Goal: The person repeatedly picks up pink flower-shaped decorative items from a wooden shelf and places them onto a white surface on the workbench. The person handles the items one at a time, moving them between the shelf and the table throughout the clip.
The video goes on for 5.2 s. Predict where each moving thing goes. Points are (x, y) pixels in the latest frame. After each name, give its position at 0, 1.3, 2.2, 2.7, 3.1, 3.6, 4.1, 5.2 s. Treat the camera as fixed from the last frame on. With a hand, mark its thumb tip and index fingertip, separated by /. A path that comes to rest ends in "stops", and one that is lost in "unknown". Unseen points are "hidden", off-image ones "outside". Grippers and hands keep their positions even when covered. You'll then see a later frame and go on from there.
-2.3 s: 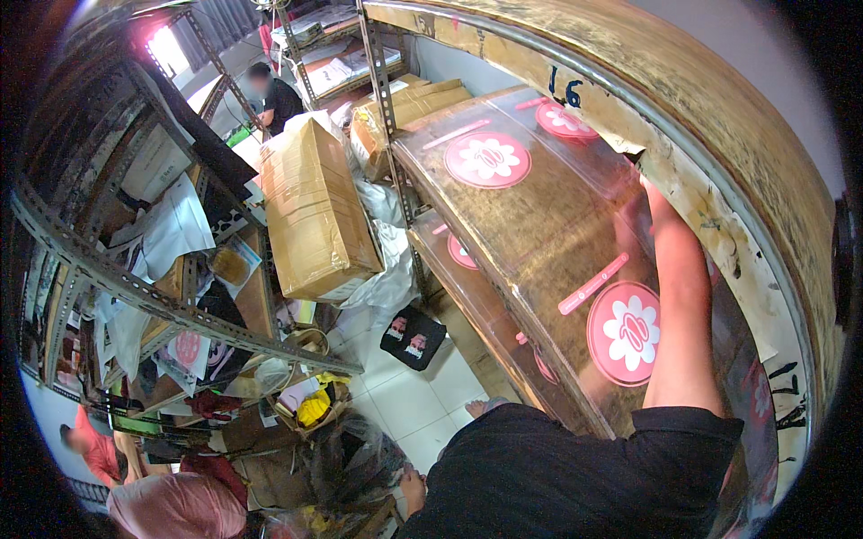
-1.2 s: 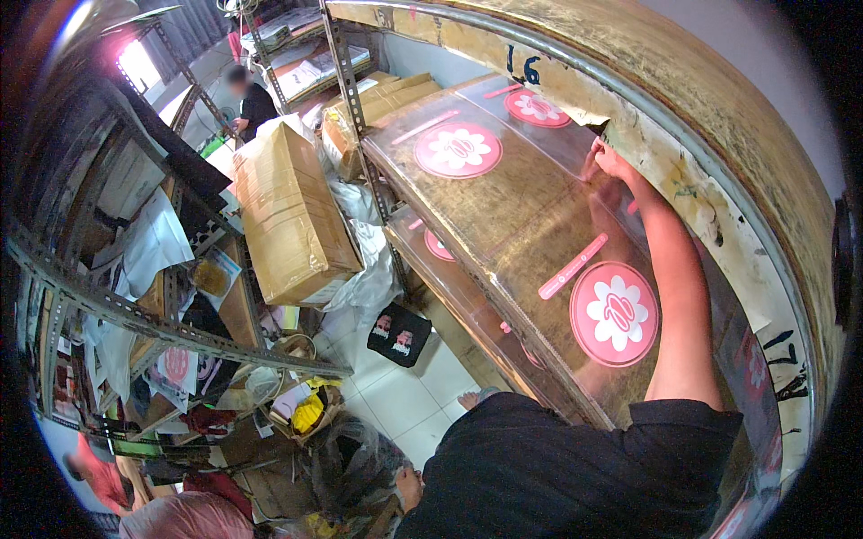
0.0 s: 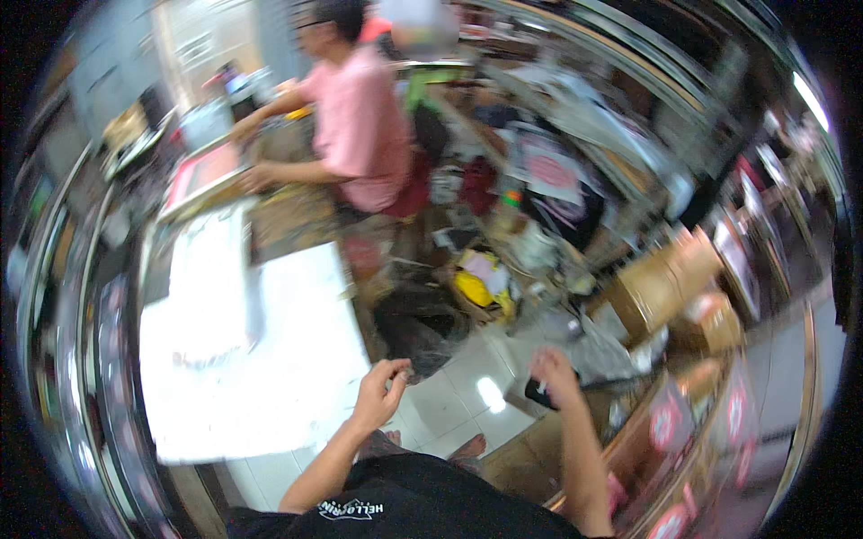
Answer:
clear plastic sheet with pink flower print: hidden hidden (167, 207) (167, 207) (167, 207) (203, 287) (376, 366) (725, 419)
left hand: (402, 375)/(405, 363) (287, 406)/(269, 389) (254, 391)/(253, 383) (214, 339)/(203, 326) (191, 293)/(179, 267) (245, 316)/(247, 297) (416, 411)/(430, 391) (468, 417)/(467, 408)
right hand: (536, 362)/(534, 355) (453, 452)/(455, 447) (454, 436)/(457, 434) (456, 441)/(459, 437) (461, 442)/(464, 442) (442, 415)/(442, 406) (425, 373)/(425, 361) (724, 471)/(735, 470)

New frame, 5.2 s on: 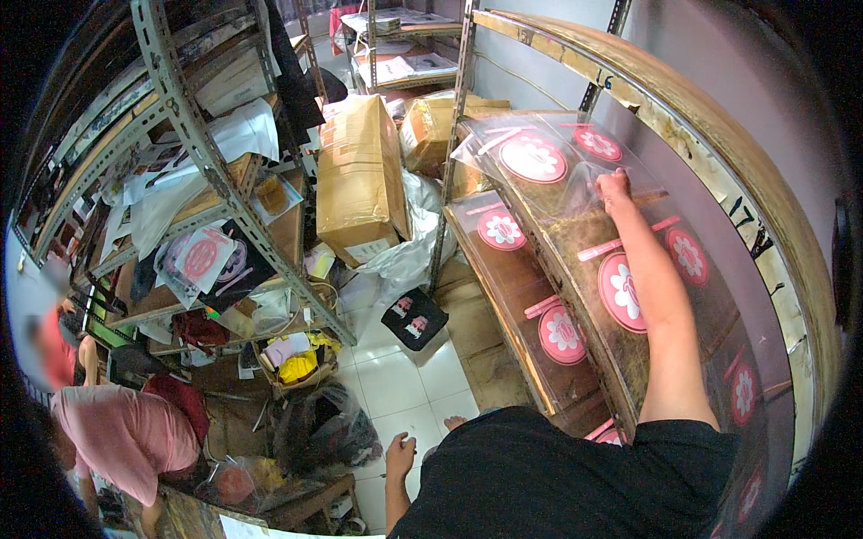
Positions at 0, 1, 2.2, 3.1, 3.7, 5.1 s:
left hand: (414, 440)/(406, 435) (417, 458)/(409, 455) (420, 455)/(412, 449) outside outside unknown
right hand: (599, 182)/(606, 166) (586, 181)/(606, 175) (482, 206)/(478, 184) (427, 460)/(427, 454) (443, 472)/(434, 469) (456, 459)/(457, 449)

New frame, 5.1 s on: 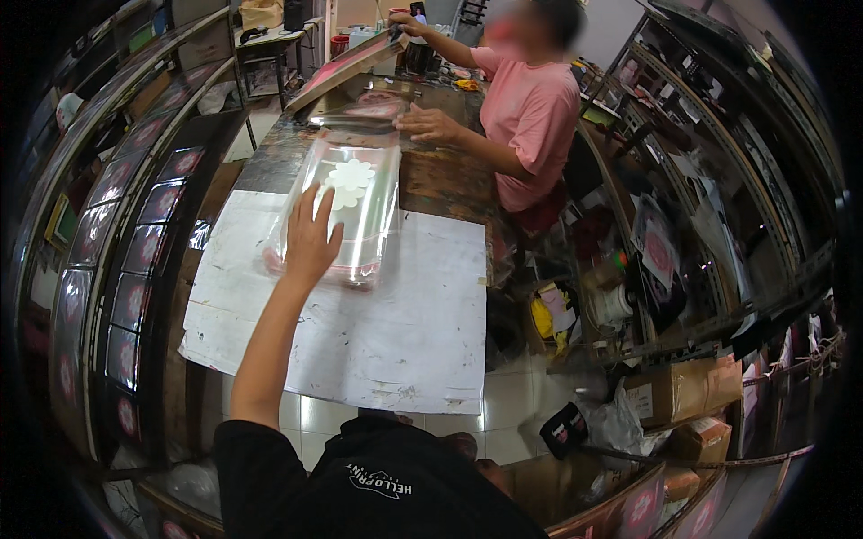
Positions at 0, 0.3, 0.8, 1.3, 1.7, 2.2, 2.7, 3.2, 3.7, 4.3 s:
clear plastic sheet with pink flower print: (375, 109) (375, 109) (411, 221) (546, 373) (587, 434) (637, 507) outside outside outside outside
left hand: (337, 226)/(330, 190) (335, 190)/(348, 159) (411, 270)/(430, 255) (509, 433)/(529, 421) (526, 480)/(545, 466) (436, 446)/(434, 439) (464, 435)/(460, 431) stops
right hand: (477, 462)/(479, 462) (476, 471)/(478, 471) (493, 445)/(494, 440) (534, 418)/(534, 409) (591, 462)/(593, 456) (634, 538)/(640, 538) outside outside outside outside

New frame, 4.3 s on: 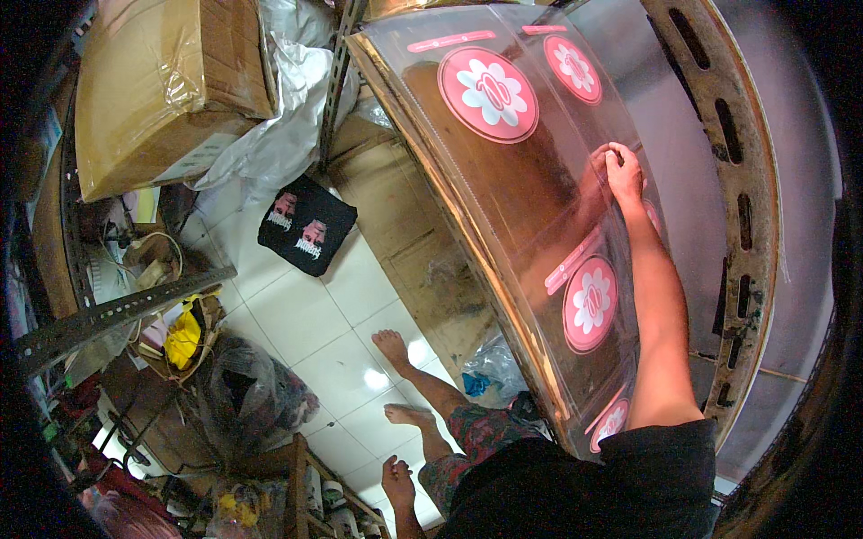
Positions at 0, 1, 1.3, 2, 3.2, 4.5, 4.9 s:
left hand: (400, 463)/(396, 456) (424, 527)/(409, 517) outside outside outside outside outside
right hand: (610, 152)/(611, 143) (454, 401)/(442, 388) (430, 497)/(420, 487) (468, 430)/(469, 420) (468, 456)/(468, 446) outside outside/(465, 534)

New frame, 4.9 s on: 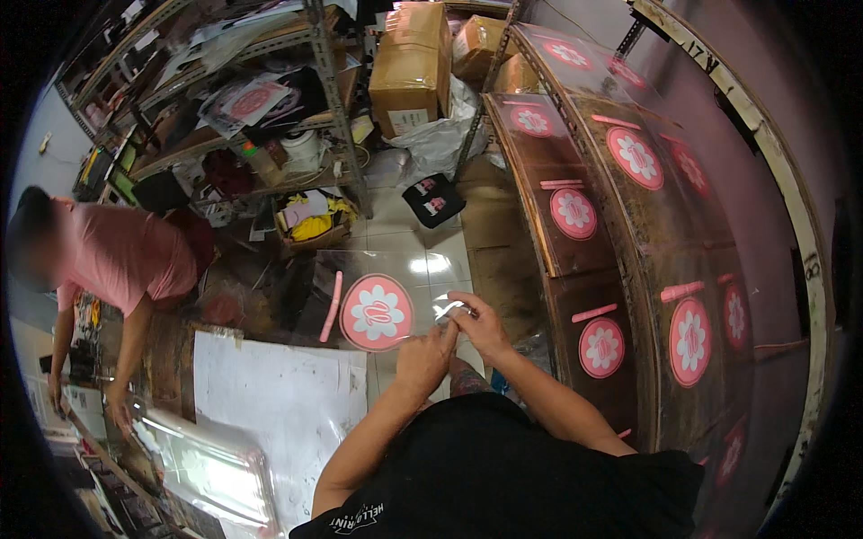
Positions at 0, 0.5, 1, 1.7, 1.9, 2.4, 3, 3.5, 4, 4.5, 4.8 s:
clear plastic sheet with pink flower print: (382, 313) (423, 240) (446, 161) (535, 133) (539, 138) (536, 136) (534, 124) stops
left hand: (442, 348)/(451, 316) (455, 273)/(449, 246) (449, 265)/(435, 246) (421, 330)/(410, 328) (414, 345)/(405, 343) (412, 352)/(403, 351) (412, 355)/(404, 354) (411, 336)/(404, 330) (377, 407)/(370, 388) (301, 518)/(288, 507) (291, 524)/(279, 514)
right hand: (451, 311)/(447, 297) (454, 237)/(446, 228) (497, 157)/(489, 141) (565, 184)/(577, 179) (568, 186)/(581, 181) (567, 181)/(581, 176) (556, 172)/(559, 165) (539, 180)/(540, 170) (435, 370)/(433, 363) (449, 386)/(448, 381) (443, 401)/(442, 395)

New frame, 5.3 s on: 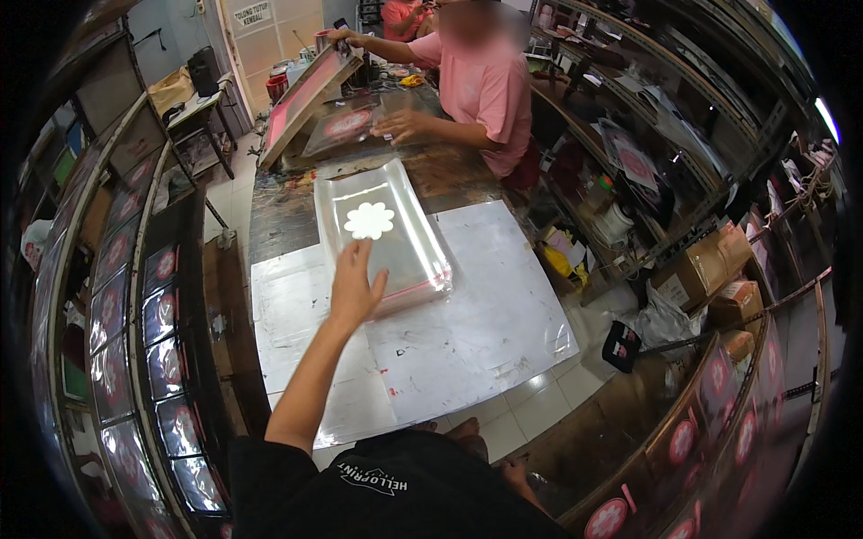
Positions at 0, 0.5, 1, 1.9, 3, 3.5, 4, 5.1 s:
clear plastic sheet with pink flower print: (348, 125) (390, 206) (527, 352) (661, 420) (688, 489) (689, 489) (690, 486) (705, 454)
left hand: (381, 272)/(368, 240) (382, 252)/(395, 236) (521, 409)/(540, 406) (510, 356)/(513, 328) (525, 353)/(516, 326) (527, 353)/(516, 327) (516, 356)/(507, 324) (503, 355)/(508, 329)
right hand: (502, 462)/(500, 463) (504, 453)/(504, 450) (542, 401)/(545, 386) (683, 458)/(693, 447) (662, 536)/outside (664, 534)/outside (663, 531)/outside (649, 475)/(652, 473)

